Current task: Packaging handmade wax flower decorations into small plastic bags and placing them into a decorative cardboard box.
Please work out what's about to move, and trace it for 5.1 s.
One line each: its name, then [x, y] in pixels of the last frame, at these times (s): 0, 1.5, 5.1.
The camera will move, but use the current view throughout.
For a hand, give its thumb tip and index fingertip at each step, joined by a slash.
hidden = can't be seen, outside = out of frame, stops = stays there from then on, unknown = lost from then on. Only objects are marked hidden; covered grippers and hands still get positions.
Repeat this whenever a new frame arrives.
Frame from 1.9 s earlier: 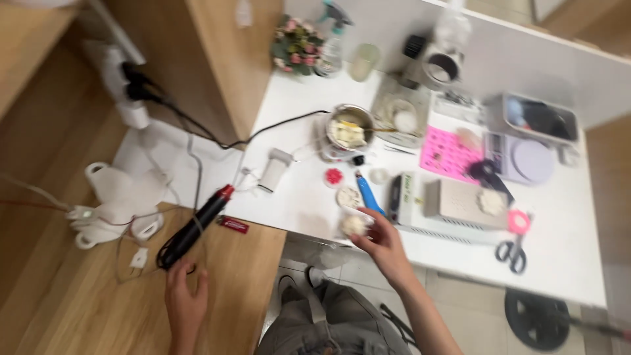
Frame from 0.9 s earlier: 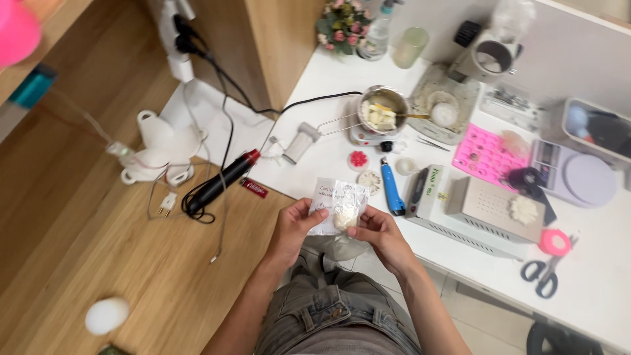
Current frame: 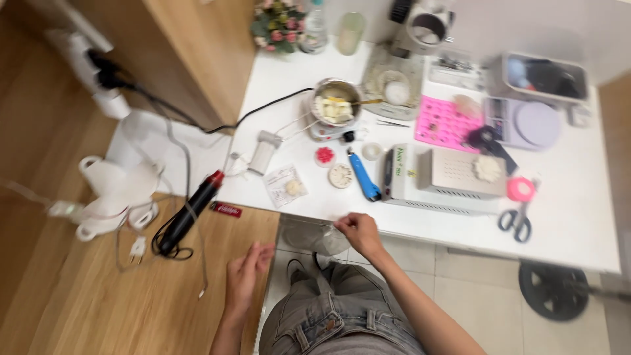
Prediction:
left hand: [256, 246]/[269, 252] [325, 166]/[313, 159] unknown
right hand: [336, 221]/[343, 224] [455, 230]/[441, 217] unknown

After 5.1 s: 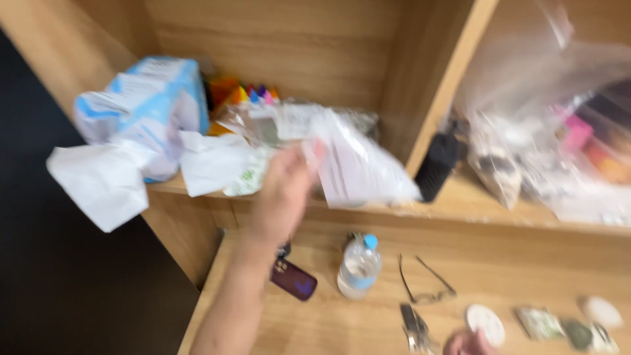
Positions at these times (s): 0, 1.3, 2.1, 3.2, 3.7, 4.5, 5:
red wax flower on white base: hidden outside [432, 346] outside outside outside outside
small printed plastic bag: [360, 168] [394, 354] outside outside outside outside outside
left hand: [323, 148]/[345, 148] [387, 310]/[389, 312] [394, 328]/[404, 329] outside outside outside outside

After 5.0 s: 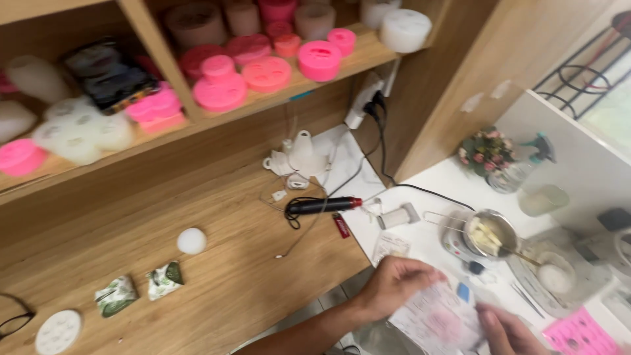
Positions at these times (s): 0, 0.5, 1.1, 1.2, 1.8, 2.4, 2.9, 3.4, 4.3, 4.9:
red wax flower on white base: [444, 324] [446, 304] [391, 337] [385, 341] outside hidden hidden hidden hidden outside
small printed plastic bag: [437, 318] [442, 299] [398, 320] [382, 323] [348, 351] hidden hidden hidden outside outside
large clear plastic bag: [374, 323] [374, 323] [374, 323] [374, 323] [374, 323] [377, 349] outside [380, 343] [405, 342] hidden
left hand: [433, 277]/[444, 278] [458, 275]/[463, 274] [392, 311]/[392, 309] [377, 315]/[379, 312] [367, 350]/[363, 352] outside outside outside outside outside
right hand: [485, 313]/[480, 307] [494, 290]/[508, 280] [403, 320]/[407, 318] [389, 325]/[394, 324] outside outside outside outside outside outside

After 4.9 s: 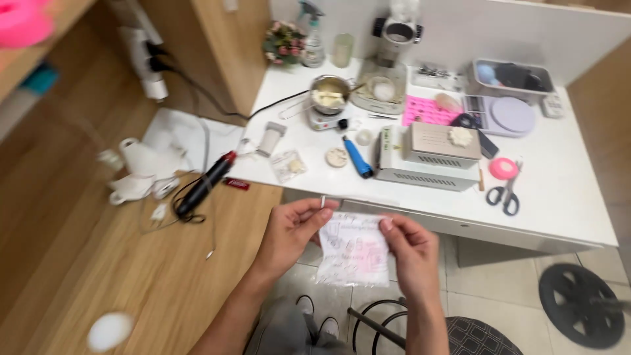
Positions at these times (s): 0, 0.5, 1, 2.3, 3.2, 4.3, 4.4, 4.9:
red wax flower on white base: [367, 255] [366, 309] [335, 317] hidden [337, 314] [346, 327] [344, 328] [347, 342]
small printed plastic bag: [354, 249] [343, 301] [322, 299] [324, 293] [322, 298] [328, 317] stops
left hand: [328, 214]/[337, 208] [287, 266]/[303, 263] [292, 284]/[294, 277] [312, 314]/[319, 296] [301, 282]/[314, 269] [292, 279]/[303, 262] [292, 278]/[301, 268] [280, 279]/[294, 284]
right hand: [384, 225]/[379, 217] [381, 259]/[376, 255] [374, 285]/[371, 274] [322, 313]/[329, 296] [362, 293]/[382, 242] [372, 281]/[368, 272] [374, 279]/[369, 275] [385, 284]/[380, 292]

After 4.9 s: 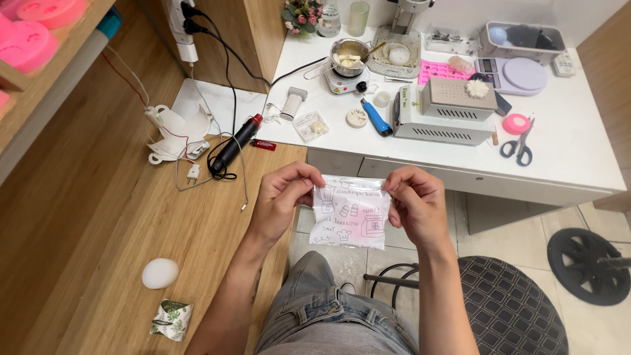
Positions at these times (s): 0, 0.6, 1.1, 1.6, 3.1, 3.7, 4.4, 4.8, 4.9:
red wax flower on white base: [367, 226] [342, 210] [345, 224] [312, 196] [347, 218] [362, 215] [356, 206] [350, 195] [346, 196]
small printed plastic bag: [349, 212] [334, 202] [343, 213] [297, 191] [341, 205] [353, 204] [348, 193] [345, 183] [342, 184]
left hand: [308, 182]/[320, 184] [324, 190]/[323, 164] [340, 214]/[335, 183] [282, 174]/[287, 174] [326, 190]/[330, 191] [330, 190]/[337, 169] [329, 185]/[332, 165] [319, 181]/[326, 160] [314, 180]/[324, 160]
right hand: [394, 183]/[390, 187] [368, 189]/[362, 159] [344, 213]/[343, 212] [420, 180]/[414, 179] [369, 184]/[362, 188] [383, 176]/[387, 163] [381, 184]/[377, 171] [367, 190]/[367, 170] [365, 192]/[365, 173]

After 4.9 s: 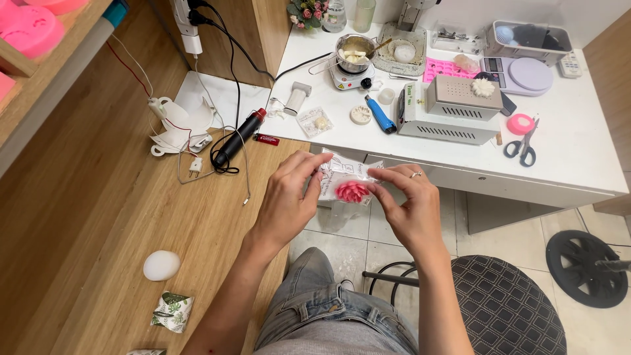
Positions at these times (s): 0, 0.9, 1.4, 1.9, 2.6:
red wax flower on white base: [352, 191] [349, 222] [347, 203] [351, 181] hidden
small printed plastic bag: [348, 178] [351, 216] [349, 193] [354, 175] [353, 194]
left hand: [320, 174]/[331, 155] [341, 175]/[341, 169] [344, 184]/[354, 177] [338, 181]/[344, 165] [356, 213]/[356, 189]
right hand: [371, 187]/[372, 168] [365, 201]/[360, 201] [363, 184]/[367, 180] [371, 179]/[371, 180] [375, 188]/[374, 199]

